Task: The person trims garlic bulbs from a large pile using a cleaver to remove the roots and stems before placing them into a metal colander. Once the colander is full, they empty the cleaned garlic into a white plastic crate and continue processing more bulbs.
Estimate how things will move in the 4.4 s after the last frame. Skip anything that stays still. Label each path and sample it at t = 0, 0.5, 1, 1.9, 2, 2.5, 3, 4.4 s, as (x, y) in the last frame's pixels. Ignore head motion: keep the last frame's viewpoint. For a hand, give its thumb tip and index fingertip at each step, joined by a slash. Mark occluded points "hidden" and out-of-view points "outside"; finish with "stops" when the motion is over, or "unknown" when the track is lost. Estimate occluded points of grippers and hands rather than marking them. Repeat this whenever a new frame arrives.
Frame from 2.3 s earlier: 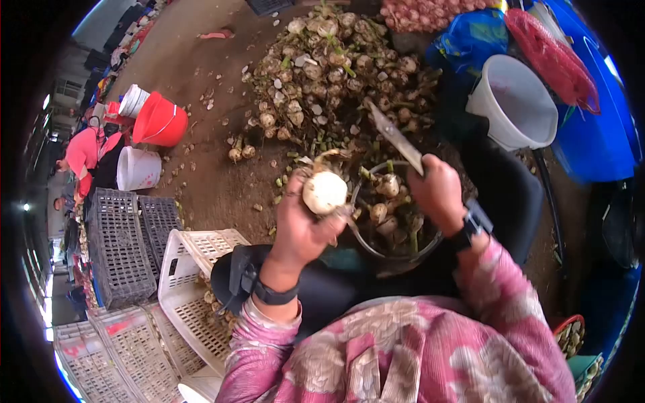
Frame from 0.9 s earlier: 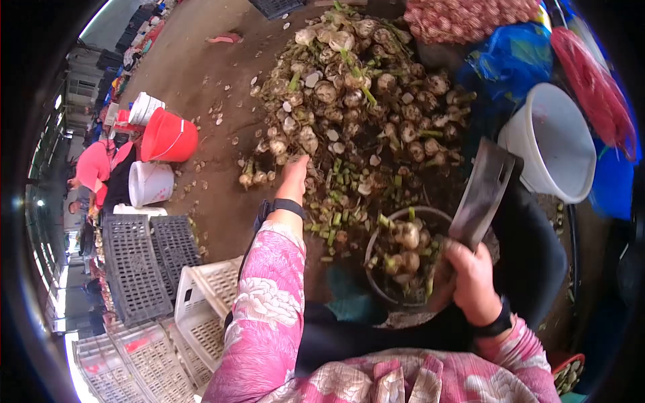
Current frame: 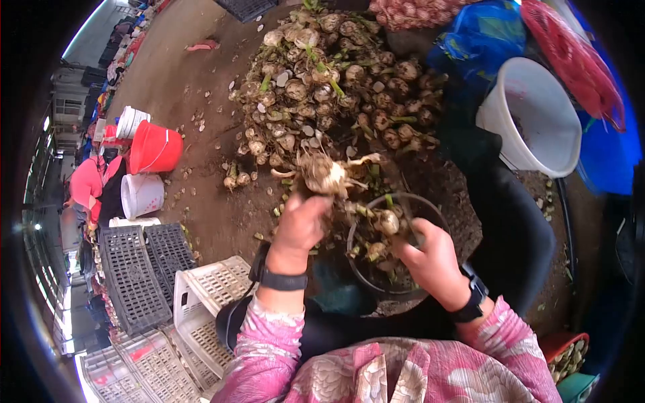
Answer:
steel cleaver: (407, 220) (310, 346) (324, 335) (353, 226) (352, 231) (294, 362) (294, 317) (522, 146)
garlic bulb with stringy roots: (324, 174) (305, 328) (317, 326) (282, 394) (273, 351) (292, 327) (288, 309) hidden
left hand: (326, 201)/(329, 171) (300, 347)/(315, 315) (286, 334)/(316, 314) outside/(278, 367) (304, 369)/(270, 326) (266, 320)/(290, 309) (323, 331)/(304, 316) (352, 141)/(349, 137)
right hand: (399, 243)/(405, 231) (355, 339)/(368, 334) (362, 324)/(366, 318) (386, 264)/(395, 258) (395, 260)/(406, 256) (337, 341)/(341, 336) (345, 311)/(355, 303) (476, 190)/(473, 196)

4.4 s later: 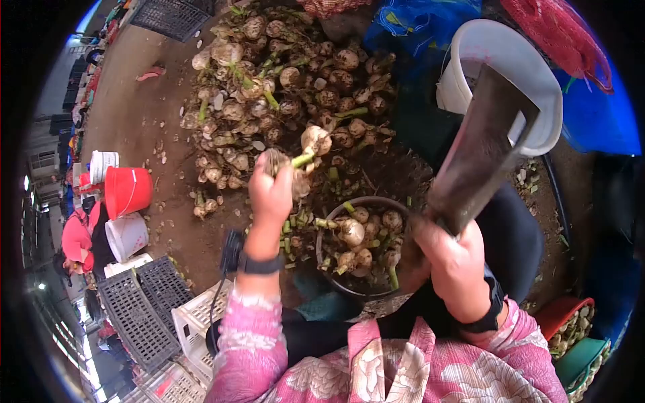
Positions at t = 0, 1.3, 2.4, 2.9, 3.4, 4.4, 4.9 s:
steel cleaver: (482, 151) (305, 315) (349, 252) (530, 208) (438, 159) (390, 197) (301, 277)
garlic bulb with green stem: (282, 169) (279, 382) (210, 385) (352, 239) hidden hidden hidden
garlic bulb with pale stem: hidden hidden hidden hidden (254, 154) (309, 279) (247, 354)
left hand: (286, 165)/(285, 158) (293, 397)/(273, 365) (233, 400)/(209, 363) (362, 258)/(353, 234) (250, 141)/(251, 143) (325, 287)/(294, 258) (271, 374)/(238, 331)
right hand: (418, 222)/(415, 229) (333, 321)/(341, 313) (345, 294)/(344, 284) (459, 249)/(455, 256) (389, 226)/(392, 230) (337, 283)/(338, 258) (334, 313)/(348, 307)

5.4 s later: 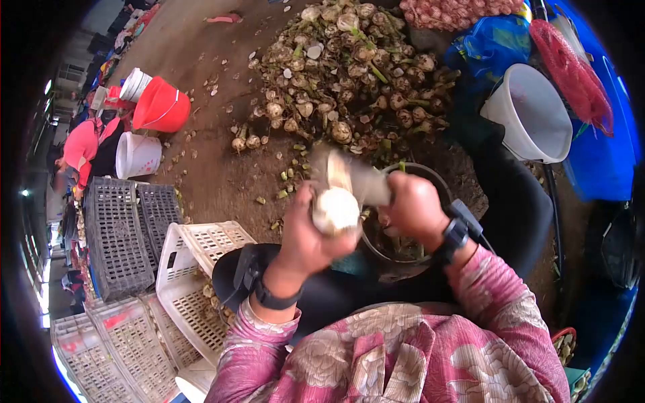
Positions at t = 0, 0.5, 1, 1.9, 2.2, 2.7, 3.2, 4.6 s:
steel cleaver: (361, 179) (418, 136) (506, 99) (497, 124) (505, 133) (511, 137) (486, 118) (347, 235)
garlic bulb with pale stem: (336, 211) (326, 212) (403, 191) hidden hidden hidden hidden hidden
clump of garlic roots and husks: hidden hidden hidden (363, 169) (369, 182) (306, 148) hidden hidden
large garlic bulb: (342, 132) (342, 132) (342, 132) (342, 132) (342, 132) (342, 132) (343, 128) (344, 206)
left hand: (366, 245)/(347, 193) (359, 238)/(305, 178) (415, 212)/(402, 181) (368, 174)/(369, 154) (369, 183)/(368, 152) (321, 152)/(304, 142) (342, 136)/(324, 124) (330, 215)/(347, 190)
right hand: (383, 205)/(393, 196) (409, 199)/(417, 197) (476, 146)/(470, 150) (470, 159)/(464, 162) (472, 175)/(464, 171) (477, 180)/(471, 182) (461, 152)/(457, 157) (394, 223)/(399, 210)

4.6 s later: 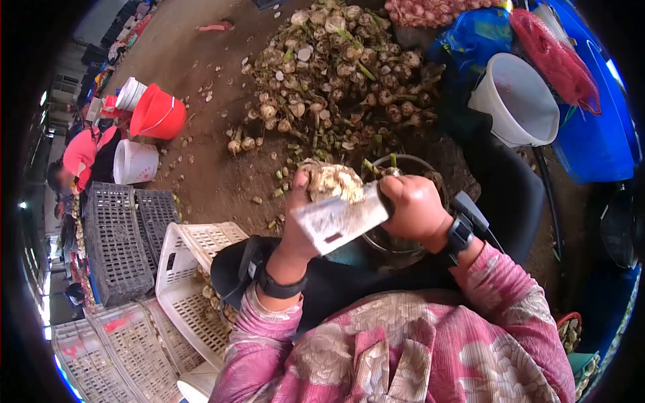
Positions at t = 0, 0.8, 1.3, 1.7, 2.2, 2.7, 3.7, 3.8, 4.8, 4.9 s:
steel cleaver: (341, 219) (379, 157) (374, 134) (396, 128) (498, 93) (422, 113) (412, 58) (426, 50) (337, 78) (338, 71)
round metal colander: (401, 210) (401, 210) (401, 210) (401, 210) (401, 210) (395, 209) (375, 168) stops
large garlic bulb: (335, 184) (316, 221) (253, 209) (237, 185) (378, 214) (375, 210) hidden hidden hidden hidden
left hand: (322, 192)/(338, 171) (349, 243)/(292, 188) (255, 233)/(230, 177) (247, 215)/(221, 147) (392, 219)/(374, 206) (356, 224)/(354, 223) (402, 151)/(389, 125) (416, 153)/(409, 128) (316, 133)/(322, 125) (318, 115)/(325, 110)
right hand: (386, 205)/(390, 192) (396, 190)/(405, 190) (389, 189)/(396, 184) (399, 172)/(402, 163) (471, 118)/(467, 122) (427, 142)/(436, 142) (394, 80)/(393, 92) (413, 90)/(408, 101) (487, 248)/(488, 251) (487, 245)/(488, 248)

